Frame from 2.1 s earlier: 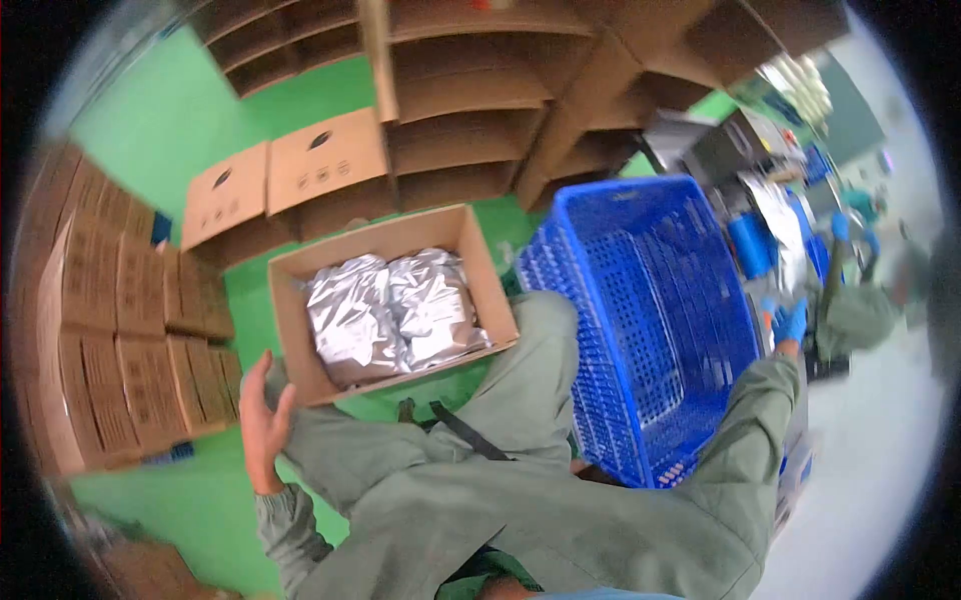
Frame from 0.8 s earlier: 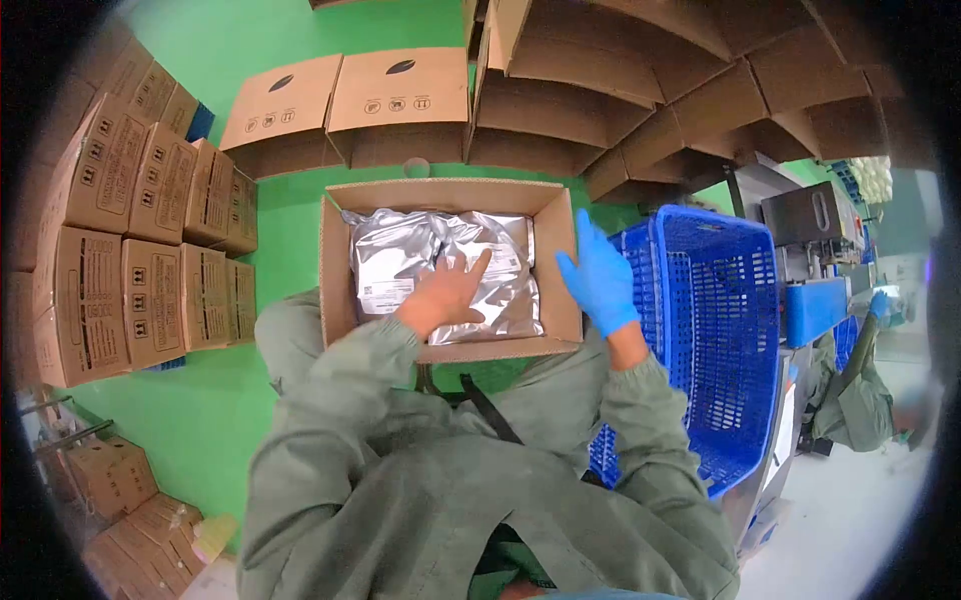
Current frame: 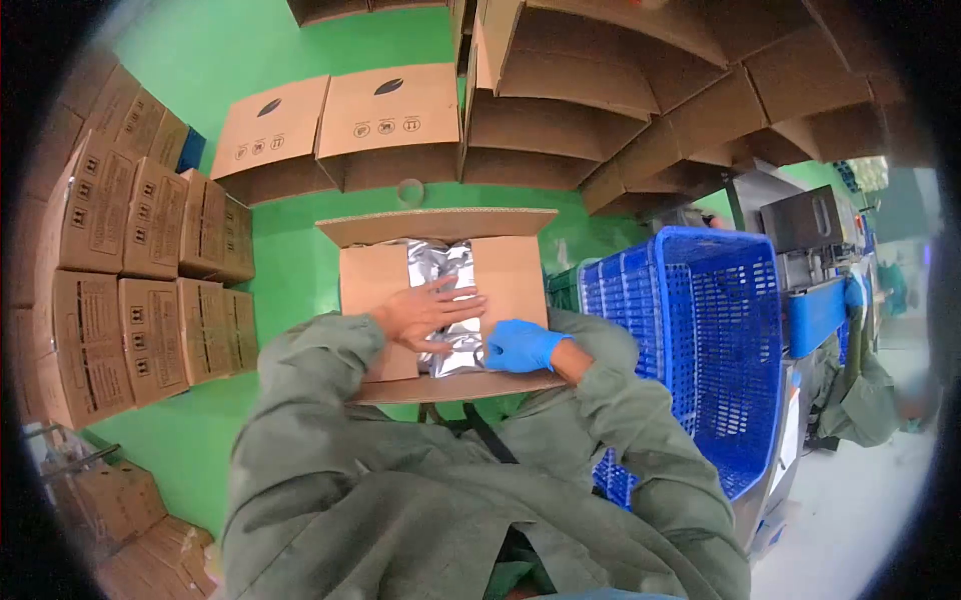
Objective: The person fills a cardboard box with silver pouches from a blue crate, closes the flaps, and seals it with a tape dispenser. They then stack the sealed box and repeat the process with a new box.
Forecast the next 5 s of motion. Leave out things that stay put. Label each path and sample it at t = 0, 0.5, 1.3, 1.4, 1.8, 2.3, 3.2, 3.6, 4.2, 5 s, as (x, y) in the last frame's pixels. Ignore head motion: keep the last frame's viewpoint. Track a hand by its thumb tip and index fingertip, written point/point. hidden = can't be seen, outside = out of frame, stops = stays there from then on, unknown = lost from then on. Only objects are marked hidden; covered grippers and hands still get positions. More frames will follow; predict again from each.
brown cardboard box: (441, 307) (439, 311) (423, 293) (418, 289) (410, 286) (407, 299) (387, 283) (400, 296) (401, 284) (394, 247)
orange tape dispenser: outside outside outside outside outside (456, 319) (380, 270) (382, 278) (515, 375) (688, 11)
left hand: (449, 349)/(479, 306) (456, 422)/(447, 378) (372, 245)/(344, 219) (379, 236)/(363, 206) (406, 262)/(387, 229) (404, 269)/(394, 243) (327, 213)/(324, 223) (361, 230)/(348, 236) (457, 381)/(465, 312) (347, 202)/(323, 188)
right hand: (483, 354)/(490, 344) (440, 315)/(452, 279) (519, 299)/(516, 319) (545, 246)/(539, 231) outside (462, 354)/(468, 300) (388, 294)/(375, 250) (385, 295)/(378, 261) (525, 400)/(515, 358) (669, 39)/outside

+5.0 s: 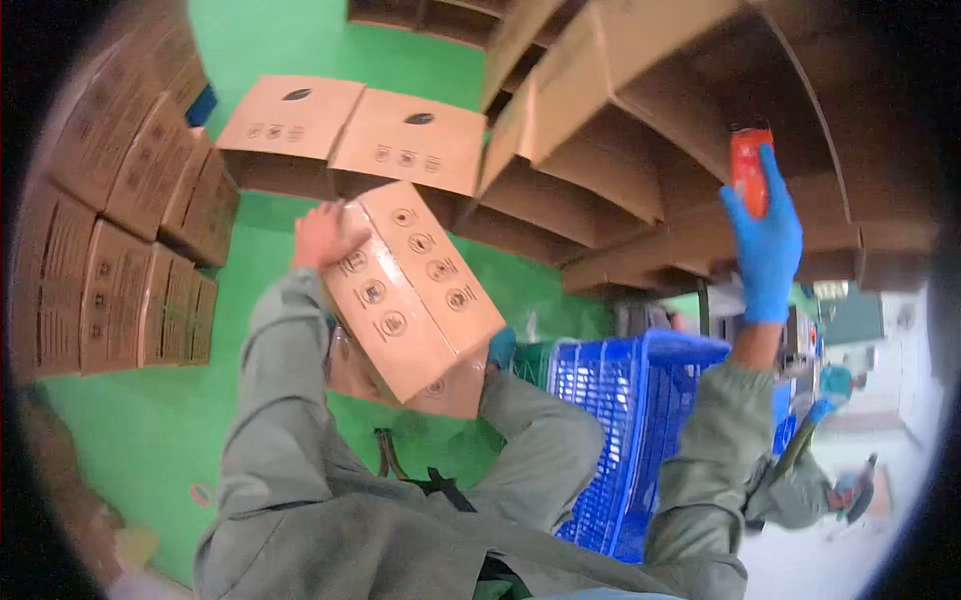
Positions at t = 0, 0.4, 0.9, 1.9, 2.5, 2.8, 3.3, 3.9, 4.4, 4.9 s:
brown cardboard box: (408, 289) (381, 325) (314, 271) (272, 212) stops
brown cardboard box: (410, 150) (410, 150) (410, 150) (408, 129) (421, 321) (431, 354) (436, 363) (479, 480) (446, 378) (470, 393)
orange tape dispenser: (751, 168) (703, 115) (703, 115) (703, 115) (703, 115) hidden hidden hidden hidden hidden
silver foil pouch: hidden hidden hidden hidden hidden (753, 450) (633, 424) (521, 281) (388, 355) (388, 355)
silver foil pouch: hidden hidden hidden hidden hidden (659, 453) (659, 453) (659, 453) (636, 440) (678, 454)
left hand: (365, 226)/(341, 201) (324, 262)/(325, 273) (227, 241)/(251, 224) (266, 256)/(266, 222) (260, 316)/(265, 265) (309, 360)/(311, 313) (315, 372)/(313, 320) (525, 421)/(469, 338) (397, 468)/(391, 452) (463, 492)/(444, 460)
right hand: (731, 190)/(764, 154) (600, 253)/(607, 240) (459, 289)/(431, 283) (447, 131)/(439, 128) (563, 213)/(533, 212) (606, 383)/(604, 355) (630, 453)/(645, 446) (579, 410)/(573, 394) (666, 429)/(668, 420) (703, 443)/(697, 446)

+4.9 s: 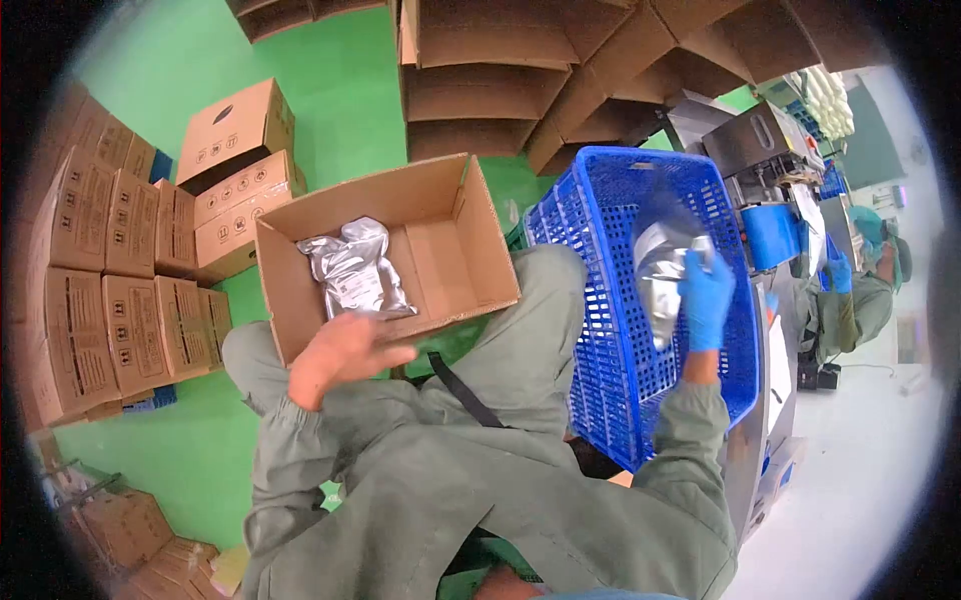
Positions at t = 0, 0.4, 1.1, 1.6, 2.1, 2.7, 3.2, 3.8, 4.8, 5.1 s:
brown cardboard box: (387, 258) (387, 258) (385, 265) (385, 270) (385, 270) (373, 272) (389, 262) stops
silver foil pouch: (667, 274) (338, 146) (421, 251) (431, 251) (432, 263) (435, 259) (435, 259) (435, 259) hidden hidden
silver foil pouch: (808, 225) (808, 225) (687, 244) (620, 255) (633, 237) (343, 296) (357, 279) (350, 277) stops
silver foil pouch: hidden hidden hidden hidden hidden (806, 231) (806, 231) (667, 194) (433, 260) (438, 261)
silver foil pouch: hidden hidden hidden hidden hidden hidden hidden hidden (612, 234) (614, 270)
left hand: (409, 358)/(393, 335) (363, 204)/(364, 190) (422, 331)/(401, 317) (436, 253)/(392, 246) (439, 266)/(414, 265) (400, 392)/(384, 344) (372, 342)/(386, 288) (438, 276)/(426, 244) (444, 318)/(457, 256) (450, 308)/(461, 249)
right hand: (688, 252)/(685, 258) (501, 244)/(508, 179) (722, 267)/(766, 273) (614, 320)/(647, 292) (652, 263)/(659, 240) (364, 320)/(367, 301) (637, 261)/(634, 257) (684, 249)/(691, 240) (643, 290)/(645, 273) (601, 313)/(619, 311)

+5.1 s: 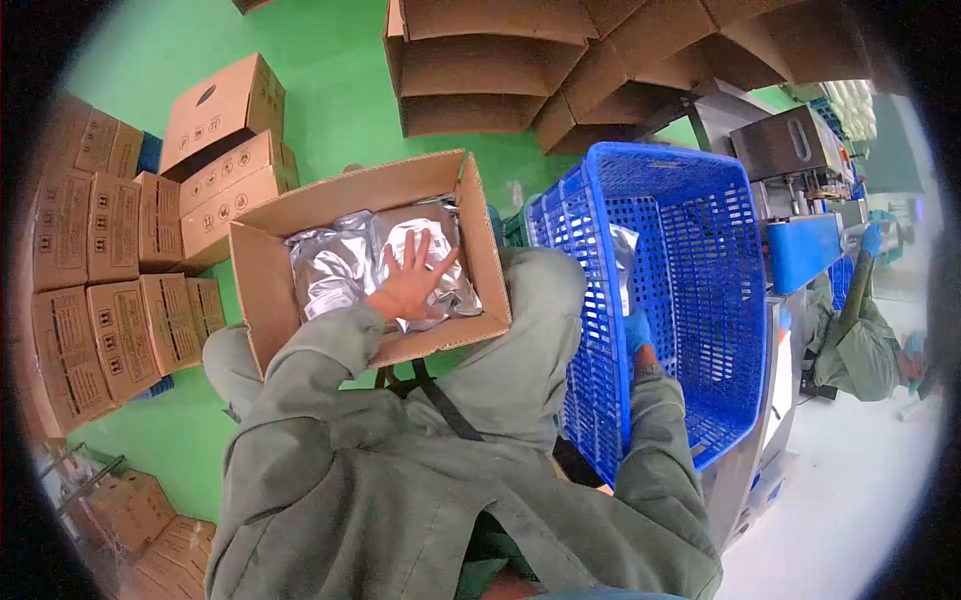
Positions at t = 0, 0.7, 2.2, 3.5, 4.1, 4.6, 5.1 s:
silver foil pouch: (425, 262) (417, 292) (417, 292) hidden hidden hidden hidden
silver foil pouch: (622, 267) (306, 181) (327, 283) (327, 283) (327, 283) (327, 283) hidden
silver foil pouch: hidden hidden (813, 245) (405, 268) (377, 267) (377, 267) hidden
left hand: (439, 313)/(452, 249) (264, 253)/(234, 214) (234, 389)/(223, 365) (384, 304)/(364, 244) (268, 318)/(258, 264) (399, 311)/(421, 262) (324, 268)/(292, 236)
right hand: (604, 314)/(623, 311) (343, 282)/(373, 271) (805, 323)/(794, 325) (444, 339)/(450, 330) (406, 319)/(426, 307) (365, 195)/(374, 180) (372, 253)/(395, 241)

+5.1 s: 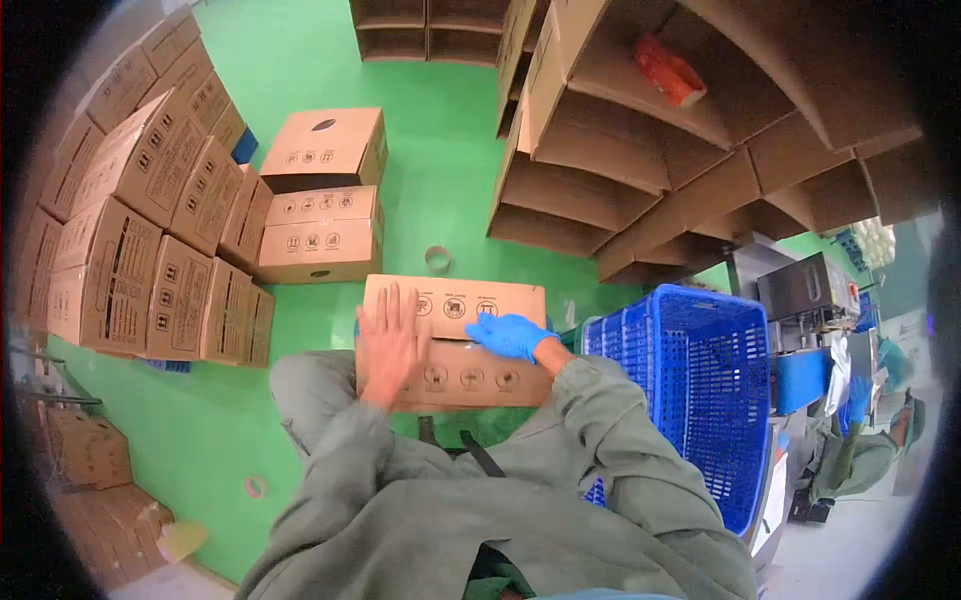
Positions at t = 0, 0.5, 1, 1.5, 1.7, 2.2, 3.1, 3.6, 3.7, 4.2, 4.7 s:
brown cardboard box: (453, 342) (452, 340) (440, 335) (438, 339) (436, 339) (436, 339) (439, 339) (419, 294) (417, 293) (414, 288) (419, 283)
orange tape dispenser: (668, 70) (668, 70) (653, 63) (467, 343) (480, 352) (429, 329) (511, 388) (495, 376) (474, 372) (631, 138) (643, 72)
left hand: (430, 329)/(410, 291) (391, 299)/(362, 278) (406, 296)/(388, 267) (415, 303)/(404, 273) (438, 323)/(440, 321) (326, 242)/(333, 251) (499, 439)/(490, 367) (454, 373)/(437, 301) (456, 377)/(438, 309) (428, 327)/(449, 283) (377, 243)/(351, 239)
right hand: (473, 330)/(487, 326) (532, 331)/(538, 345) (653, 73)/(668, 56) (475, 364)/(473, 317) (488, 377)/(493, 328) (444, 349)/(432, 308) (522, 409)/(514, 376) (501, 386)/(500, 368) (478, 380)/(476, 361) (619, 159)/(647, 115) (537, 185)/(553, 168)

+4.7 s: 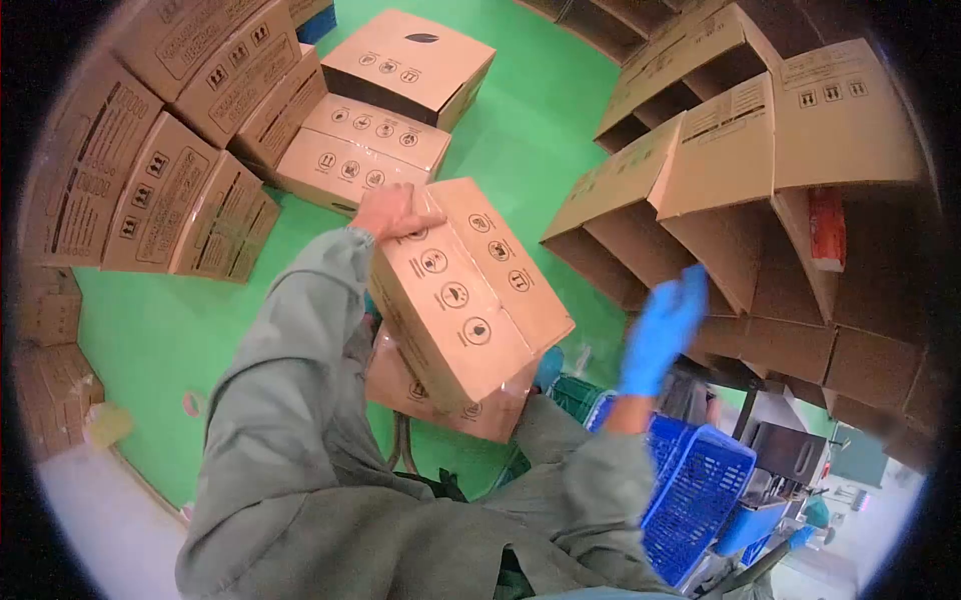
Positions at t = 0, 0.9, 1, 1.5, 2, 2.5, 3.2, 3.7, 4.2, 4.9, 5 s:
brown cardboard box: (466, 292) (366, 144) (361, 126) (365, 117) (397, 263) stops
brown cardboard box: hidden hidden hidden (913, 258) (928, 258) hidden (489, 382) (486, 389) stops
orange tape dispenser: (826, 228) (826, 228) (826, 228) (826, 228) (839, 235) (877, 317) hidden hidden hidden hidden hidden
silver foil pouch: hidden hidden hidden hidden hidden (653, 568) (726, 513) (428, 376) stops
silver foil pouch: hidden hidden hidden hidden hidden (774, 569) (774, 569) (774, 569) (629, 489) (678, 597) outside
left hand: (437, 223)/(404, 198) (264, 94)/(282, 103) (305, 126)/(277, 93) (349, 175)/(325, 119) unknown
right hand: (672, 284)/(694, 270) (475, 175)/(460, 168) (435, 155)/(440, 152) (477, 323)/(471, 313) (816, 244)/(830, 238) (725, 497)/(745, 485) (726, 566)/(746, 559) (759, 448)/(764, 429) (613, 510)/(592, 509) (726, 548)/(756, 521) (629, 479)/(627, 460)

